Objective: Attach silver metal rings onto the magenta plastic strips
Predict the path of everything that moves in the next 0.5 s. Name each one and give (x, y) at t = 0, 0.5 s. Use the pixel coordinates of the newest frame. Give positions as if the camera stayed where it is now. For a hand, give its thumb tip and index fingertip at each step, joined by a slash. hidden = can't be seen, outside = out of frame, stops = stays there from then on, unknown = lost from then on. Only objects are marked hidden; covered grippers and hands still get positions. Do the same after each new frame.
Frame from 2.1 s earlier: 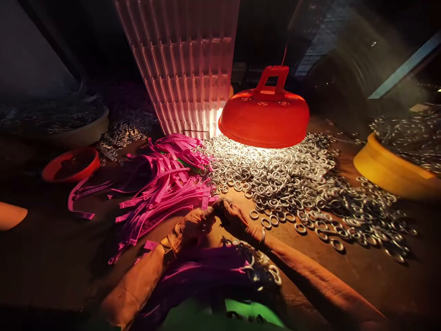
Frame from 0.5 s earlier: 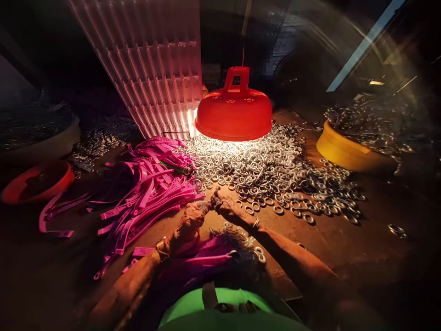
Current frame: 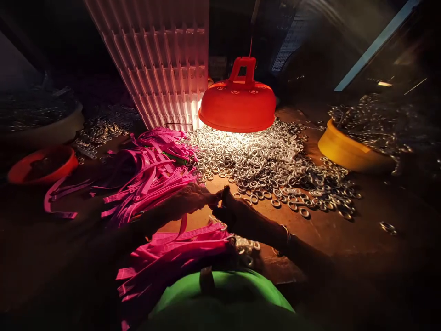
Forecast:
left hand: (220, 197)/(213, 207) (229, 260)/(229, 275)
right hand: (215, 213)/(213, 202) (223, 273)/(221, 256)

